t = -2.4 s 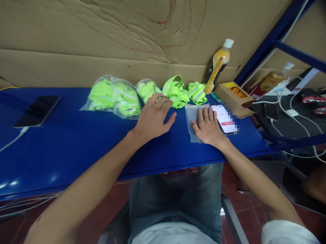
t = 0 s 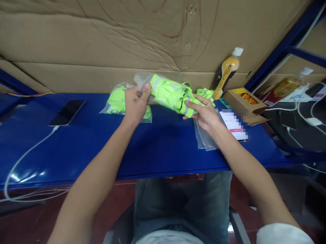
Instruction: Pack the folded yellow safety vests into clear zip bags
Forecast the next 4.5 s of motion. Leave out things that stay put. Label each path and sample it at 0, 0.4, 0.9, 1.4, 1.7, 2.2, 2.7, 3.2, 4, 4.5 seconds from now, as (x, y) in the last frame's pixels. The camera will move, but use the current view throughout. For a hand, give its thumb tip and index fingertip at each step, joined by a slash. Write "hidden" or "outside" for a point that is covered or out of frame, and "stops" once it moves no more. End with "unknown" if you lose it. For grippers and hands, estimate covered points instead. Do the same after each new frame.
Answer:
folded yellow safety vest: (172, 95) (184, 81) (169, 94) (166, 96) stops
clear zip bag: (124, 76) (110, 67) (111, 68) (171, 86) (193, 88) (190, 97) (201, 117) (207, 129) (209, 132) (209, 132)
yellow vest in clear zip bag: (144, 112) (144, 112) (144, 112) (144, 112) (144, 112) (144, 112) (144, 112) (144, 112) (150, 76) (171, 99)
right hand: (183, 102)/(187, 96) (196, 93)/(201, 89) (172, 106)/(163, 98) (183, 93)/(188, 89) (204, 82)/(208, 88) (207, 82)/(210, 86) unknown

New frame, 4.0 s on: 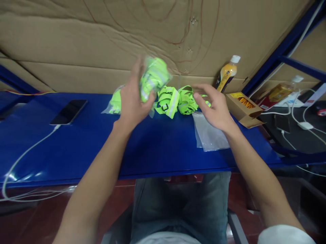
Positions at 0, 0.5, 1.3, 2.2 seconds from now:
yellow vest in clear zip bag: (154, 79) (172, 100) (172, 101) (171, 105)
left hand: (154, 94)/(144, 61) (171, 113)/(170, 79) (172, 117)/(162, 98) (170, 118)/(162, 112)
right hand: (192, 93)/(188, 90) (178, 104)/(181, 94) (178, 103)/(184, 95) (182, 113)/(188, 96)

